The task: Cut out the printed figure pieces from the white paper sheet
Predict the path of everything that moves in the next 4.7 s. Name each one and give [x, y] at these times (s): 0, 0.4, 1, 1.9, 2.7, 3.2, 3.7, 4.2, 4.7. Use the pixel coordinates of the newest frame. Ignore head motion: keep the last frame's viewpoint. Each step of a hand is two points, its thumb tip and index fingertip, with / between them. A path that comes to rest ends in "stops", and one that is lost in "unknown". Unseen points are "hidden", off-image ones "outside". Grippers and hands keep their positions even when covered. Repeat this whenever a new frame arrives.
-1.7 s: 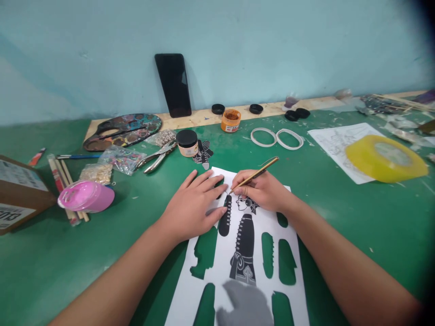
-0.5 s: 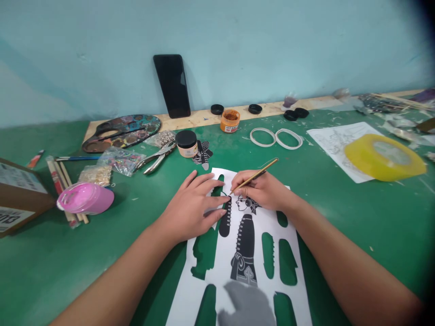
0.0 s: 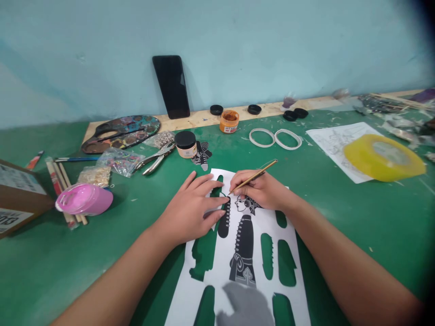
white paper sheet with printed figure: [241, 258] [241, 259] [241, 260] [264, 255] [269, 225] [227, 268] [230, 246] [222, 233] [226, 241]
gold and black craft knife: [254, 177] [253, 176] [270, 169] [295, 169] [270, 219] [302, 234] [296, 255] [298, 250] [291, 248]
left hand: [221, 212]/[228, 203] [221, 212]/[228, 203] [222, 212]/[227, 202] [220, 245]/[224, 220] [261, 309]/[251, 275] outside/[257, 323] outside/[263, 301] outside/[258, 301] outside/[256, 287]
right hand: [235, 190]/[232, 194] [235, 190]/[233, 193] [243, 174]/[239, 175] [274, 159]/[262, 154] [255, 218]/[239, 208] [278, 240]/[248, 226] [259, 283]/[254, 274] [256, 278]/[261, 274] [254, 272]/[260, 277]

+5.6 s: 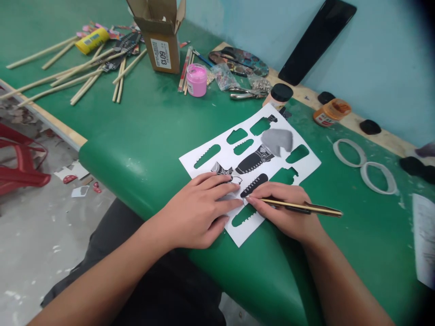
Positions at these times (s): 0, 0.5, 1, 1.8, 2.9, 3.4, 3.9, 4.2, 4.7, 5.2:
white paper sheet with printed figure: [251, 165] [251, 165] [250, 165] [234, 168] [234, 165] [234, 165] [234, 165] [234, 166] [235, 166] [237, 169]
gold and black craft knife: [294, 206] [295, 208] [296, 208] [301, 214] [292, 224] [294, 225] [296, 222] [298, 220] [303, 211] [267, 219]
left hand: [228, 217]/[245, 205] [228, 217]/[247, 204] [227, 217]/[247, 204] [237, 229]/[245, 206] [238, 227]/[245, 203] [237, 227]/[245, 204] [237, 227]/[245, 205] [236, 226]/[245, 205] [236, 227]/[245, 206] [225, 233]/[216, 240]
right hand: [251, 198]/[251, 202] [252, 202]/[251, 206] [253, 203]/[253, 206] [256, 198]/[257, 198] [251, 202]/[247, 206] [250, 203]/[249, 207] [251, 204]/[250, 209] [253, 205]/[250, 208] [257, 201]/[256, 197] [251, 201]/[241, 198]

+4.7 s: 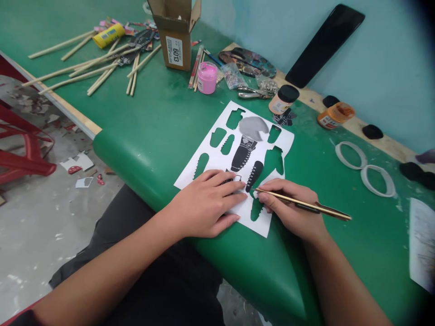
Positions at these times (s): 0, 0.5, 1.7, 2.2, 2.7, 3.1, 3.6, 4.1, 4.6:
white paper sheet with printed figure: [241, 160] [243, 163] [256, 175] [271, 173] [275, 177] [278, 180] [263, 218] [279, 202] [275, 220]
gold and black craft knife: [304, 204] [269, 211] [256, 227] [266, 236] [269, 238] [266, 231] [286, 220] [291, 259] [298, 311]
left hand: [239, 216]/[249, 198] [230, 219]/[221, 227] [219, 199]/[215, 211] [236, 206]/[225, 207] [240, 208]/[230, 207] [232, 197]/[225, 181] [235, 166]/[245, 131] [235, 167]/[244, 164] [236, 188]/[242, 166]
right hand: [261, 194]/[259, 190] [254, 194]/[245, 190] [233, 213]/[234, 196] [249, 211]/[242, 208] [252, 211]/[248, 209] [251, 207]/[247, 207] [268, 194]/[257, 181] unknown

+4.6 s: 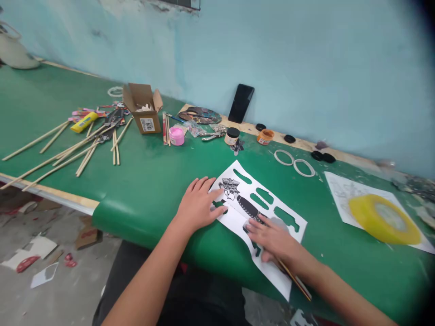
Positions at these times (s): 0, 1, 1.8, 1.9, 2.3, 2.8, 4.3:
gold and black craft knife: [289, 273] [255, 195] [254, 199] [253, 199] [253, 199] [254, 202] [256, 210]
left hand: [225, 208]/[223, 190] [220, 197]/[224, 191] stops
right hand: [260, 259]/[247, 237] [232, 197]/[230, 197] [231, 199]/[231, 202] [231, 199]/[231, 202] [231, 200]/[231, 202] [233, 202]/[231, 204] [234, 203]/[237, 209]

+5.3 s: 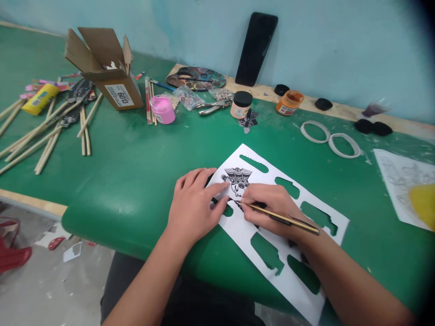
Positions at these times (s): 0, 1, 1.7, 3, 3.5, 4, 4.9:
white paper sheet with printed figure: [277, 225] [269, 236] [252, 234] stops
gold and black craft knife: [279, 216] [263, 211] [292, 187] [286, 188] stops
left hand: [224, 196]/[229, 185] [242, 212]/[240, 189] [238, 196]/[248, 180] [240, 192]/[247, 181] stops
right hand: [246, 206]/[251, 214] [247, 202]/[240, 181] [255, 186]/[255, 189] [255, 189]/[251, 192] stops

